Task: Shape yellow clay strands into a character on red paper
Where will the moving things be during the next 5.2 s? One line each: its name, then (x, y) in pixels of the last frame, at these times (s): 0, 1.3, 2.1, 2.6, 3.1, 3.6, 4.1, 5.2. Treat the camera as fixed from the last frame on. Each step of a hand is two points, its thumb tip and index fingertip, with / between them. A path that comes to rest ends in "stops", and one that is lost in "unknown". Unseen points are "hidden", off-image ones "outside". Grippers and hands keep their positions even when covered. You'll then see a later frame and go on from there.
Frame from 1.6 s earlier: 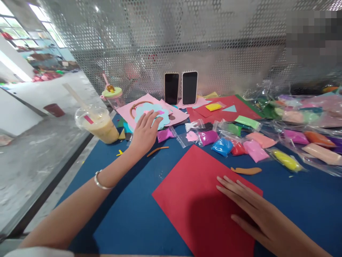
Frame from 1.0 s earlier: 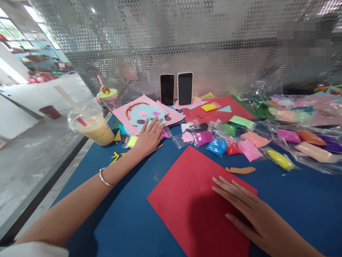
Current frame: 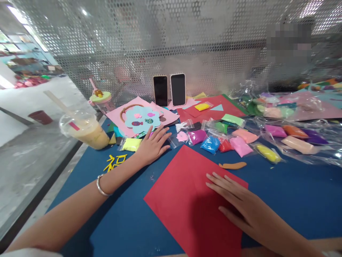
red paper sheet: (195, 201) (185, 191) stops
thin orange clay strand: (149, 151) (149, 151) (149, 151) (152, 150) (155, 147) (177, 152) (181, 156) (183, 156)
left hand: (168, 143)/(169, 132) (160, 132)/(163, 122) (155, 134)/(156, 132) (149, 152)/(148, 153) (158, 147)/(158, 146) (174, 152)/(174, 151) (175, 158)/(174, 158) (182, 160)/(180, 157)
right hand: (222, 205)/(205, 185) (205, 194)/(194, 172) (205, 194)/(194, 172) (201, 192)/(191, 172) (186, 163)/(181, 153) (186, 157)/(182, 148) (187, 157)/(183, 158) (190, 157)/(187, 158)

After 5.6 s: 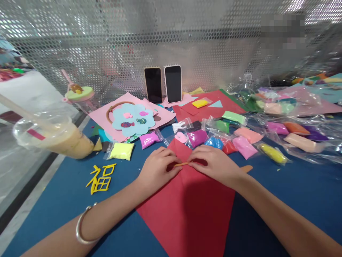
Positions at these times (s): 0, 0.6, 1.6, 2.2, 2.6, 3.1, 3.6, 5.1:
thick orange clay piece: (245, 169) (245, 169) (237, 163) (201, 180) (201, 178) (202, 175) (215, 182) (275, 214)
left hand: (181, 167)/(180, 166) (178, 168)/(181, 167) (176, 164)/(180, 160) (192, 193)/(197, 186) (180, 172)/(185, 172) (190, 179)/(199, 164) (141, 161)/(146, 162) (248, 228)/(220, 146)
right hand: (191, 162)/(188, 166) (193, 163)/(184, 162) (232, 165)/(232, 165) (188, 193)/(190, 190) (194, 180)/(196, 181) (200, 178)/(195, 172) (206, 188)/(201, 185) (201, 219)/(174, 186)

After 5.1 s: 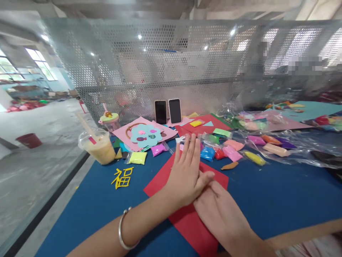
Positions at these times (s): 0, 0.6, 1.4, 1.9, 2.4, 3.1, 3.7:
thick orange clay piece: (230, 166) (228, 166) (199, 161) (217, 156) (216, 155) stops
small orange clay lump: hidden hidden hidden (177, 142) (187, 150) (197, 161) (197, 165)
left hand: (218, 174)/(203, 139) (196, 169)/(201, 160) (195, 162)/(194, 164) (181, 145)/(178, 142) (186, 148)/(188, 150) (200, 167)/(198, 159) (199, 166)/(197, 163)
right hand: (197, 178)/(181, 165) (224, 166)/(221, 165) (200, 164)/(196, 163) (218, 157)/(217, 158) unknown

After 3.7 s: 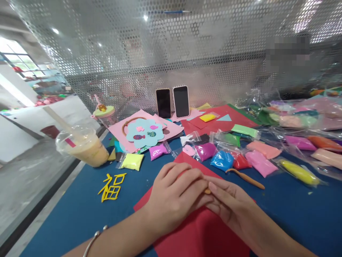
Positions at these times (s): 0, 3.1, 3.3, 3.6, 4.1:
thick orange clay piece: (247, 178) hidden (225, 198) (206, 191) (158, 182)

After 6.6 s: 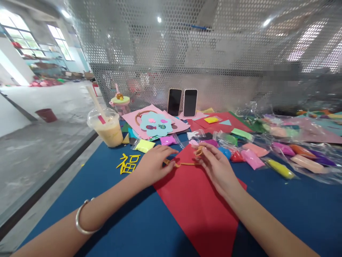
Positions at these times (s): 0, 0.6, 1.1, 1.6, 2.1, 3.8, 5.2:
thin orange clay strand: (188, 163) (188, 163) (188, 163) (188, 163) (194, 165) (184, 161) (184, 161)
thick orange clay piece: (170, 163) (166, 151) (157, 151) stops
small orange clay lump: (199, 151) (195, 152) (193, 146) (202, 149) hidden hidden hidden
left hand: (173, 160)/(179, 155) (164, 154)/(170, 150) (192, 148)/(193, 146) (202, 153)/(205, 142) (188, 170)/(184, 169) outside/(281, 141) (304, 207)/(259, 130)
right hand: (201, 147)/(198, 146) (198, 149)/(197, 147) (203, 144)/(199, 147) (208, 140)/(204, 140) (204, 163)/(202, 159) (273, 182)/(221, 148) (244, 142)/(218, 120)

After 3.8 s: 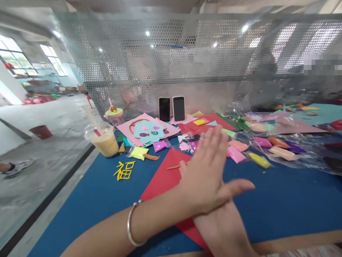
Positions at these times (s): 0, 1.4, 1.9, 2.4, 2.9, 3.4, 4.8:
left hand: (266, 201)/(233, 139) (246, 186)/(219, 132) (213, 163)/(203, 129) (217, 176)/(209, 137) (161, 197)/(170, 174) (135, 200)/(141, 180) (120, 168)/(121, 168)
right hand: (228, 171)/(198, 149) (206, 143)/(193, 126) (208, 138)/(191, 135) (165, 145)/(171, 132) (170, 161)/(155, 162) (191, 240)/(179, 206) (201, 224)/(188, 193)

